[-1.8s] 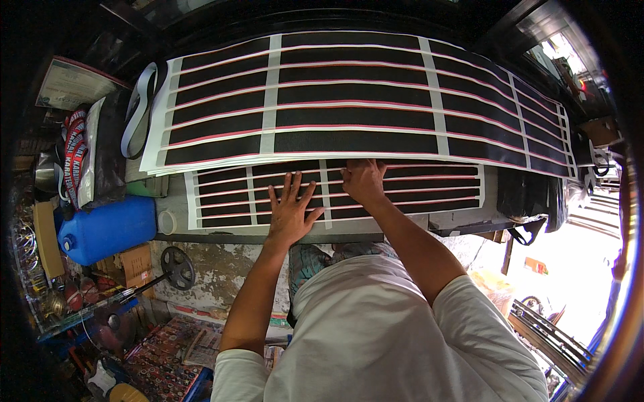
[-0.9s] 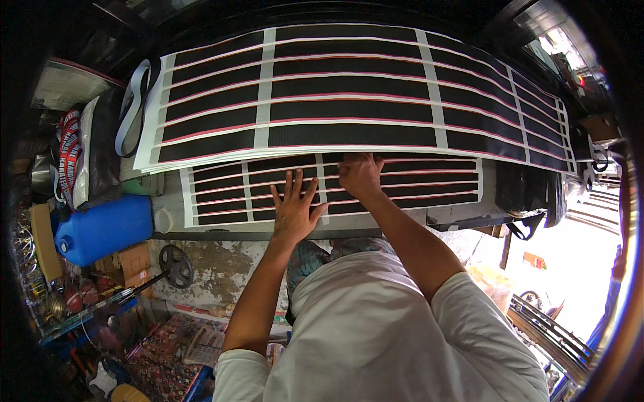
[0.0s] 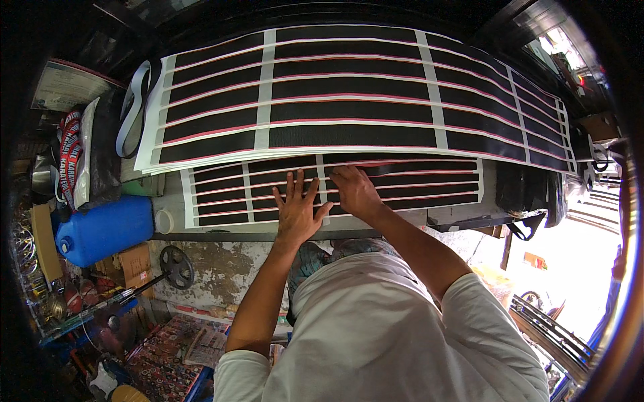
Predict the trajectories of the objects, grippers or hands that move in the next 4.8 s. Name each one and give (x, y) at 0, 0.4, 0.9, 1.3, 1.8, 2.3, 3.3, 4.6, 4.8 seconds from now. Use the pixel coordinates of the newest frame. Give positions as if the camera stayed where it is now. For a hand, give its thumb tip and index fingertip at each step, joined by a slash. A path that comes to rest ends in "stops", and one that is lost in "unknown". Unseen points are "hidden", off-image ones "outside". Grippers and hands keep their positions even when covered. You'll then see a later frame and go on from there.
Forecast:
left hand: (332, 205)/(316, 180) (325, 199)/(307, 179) (313, 182)/(313, 173) (321, 180)/(321, 165) (317, 175)/(315, 165) (324, 199)/(318, 177) (256, 185)/(245, 164) stops
right hand: (340, 189)/(332, 174) (344, 192)/(333, 177) (346, 189)/(337, 176) (344, 191)/(335, 176) (344, 191)/(334, 175) (345, 193)/(334, 175) (357, 160)/(361, 146) (346, 152)/(347, 129) (346, 153)/(347, 131)

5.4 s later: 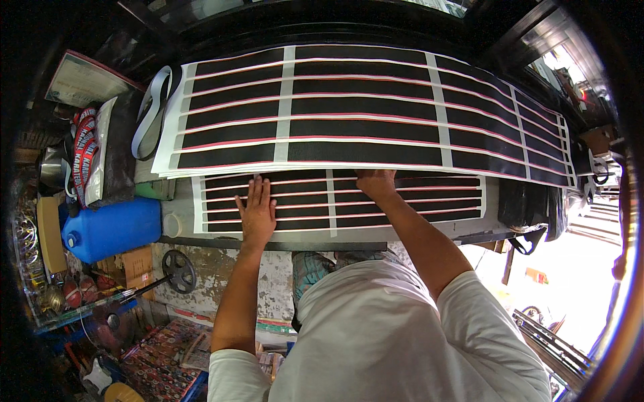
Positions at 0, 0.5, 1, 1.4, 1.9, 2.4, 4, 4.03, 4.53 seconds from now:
left hand: (275, 200)/(266, 179) (291, 198)/(278, 177) (330, 195)/(316, 174) (316, 181)/(314, 171) (321, 177)/(320, 166) (320, 179)/(319, 170) (325, 183)/(327, 171) (326, 181)/(327, 168) (333, 175)/(337, 153)
right hand: (359, 172)/(358, 149) (360, 169)/(359, 149) (343, 187)/(340, 174) (342, 184)/(338, 173) (338, 180)/(342, 173) (344, 183)/(341, 175) (354, 198)/(345, 181) stops

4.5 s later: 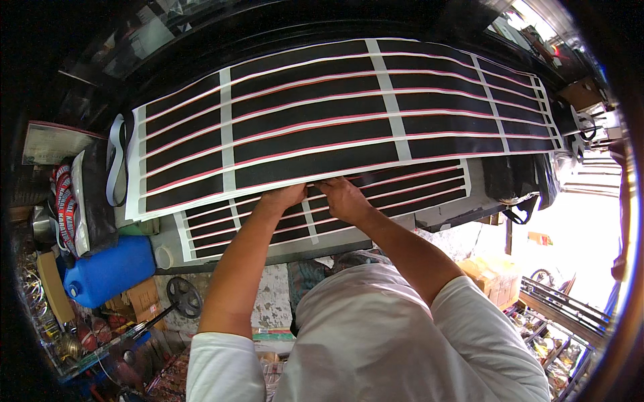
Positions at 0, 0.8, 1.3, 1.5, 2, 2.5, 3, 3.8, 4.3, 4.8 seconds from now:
left hand: (305, 181)/(305, 159) (254, 206)/(247, 192) (250, 206)/(234, 189) stops
right hand: (329, 198)/(314, 183) (330, 203)/(315, 182) (333, 171)/(331, 159) (325, 167)/(321, 154) (304, 163)/(302, 149) (306, 161)/(305, 151) (305, 158)/(302, 147) (307, 159)/(305, 149) (307, 153)/(303, 142) (298, 156)/(294, 145)

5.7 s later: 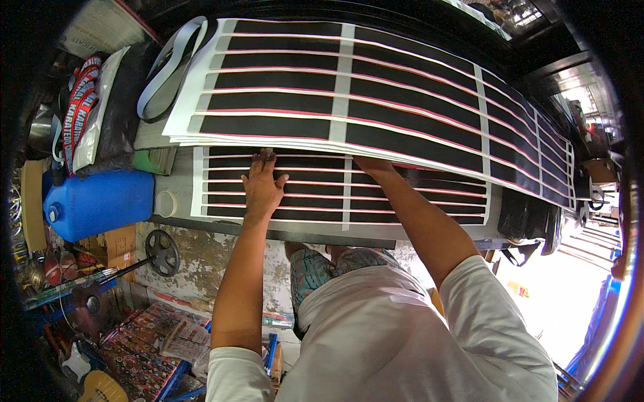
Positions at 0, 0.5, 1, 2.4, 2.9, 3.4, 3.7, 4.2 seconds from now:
left hand: (285, 175)/(273, 155) (337, 179)/(331, 152) (338, 178)/(329, 155) (341, 181)/(333, 160) (340, 181)/(324, 155) (343, 181)/(333, 156) (343, 180)/(334, 155) (342, 178)/(328, 155)
right hand: (352, 146)/(354, 134) (355, 156)/(354, 142) (363, 157)/(363, 145) (354, 179)/(357, 161) (354, 178)/(356, 160) (358, 179)/(359, 161) (353, 179)/(351, 157) (343, 181)/(346, 158)

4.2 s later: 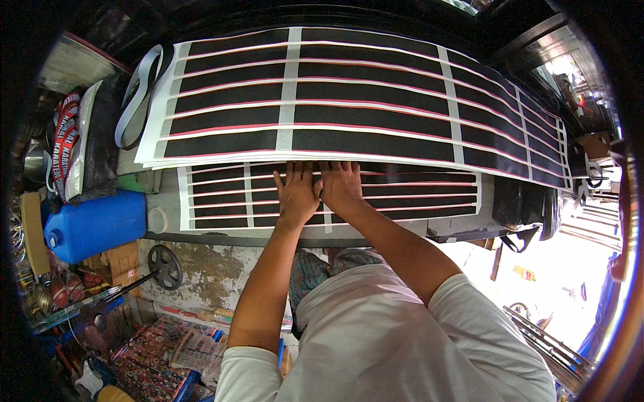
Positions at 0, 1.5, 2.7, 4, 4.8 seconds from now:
left hand: (322, 180)/(306, 159) (267, 185)/(252, 164) (331, 187)/(318, 160) (319, 186)/(313, 165) (320, 184)/(314, 166)
right hand: (323, 183)/(324, 160) (349, 214)/(349, 196) (352, 216)/(352, 200) (329, 160)/(332, 140) (328, 187)/(325, 167)

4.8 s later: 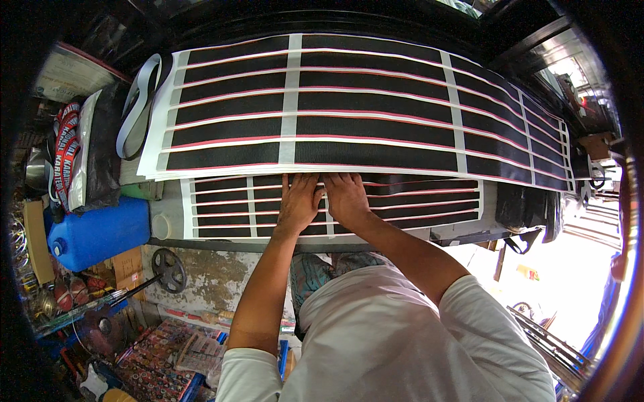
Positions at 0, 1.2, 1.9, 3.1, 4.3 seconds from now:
left hand: (323, 188)/(317, 170) (321, 194)/(296, 171) unknown
right hand: (331, 192)/(328, 171) (342, 169)/(339, 153) (328, 163)/(329, 148) (335, 169)/(335, 158) (394, 170)/(393, 155)

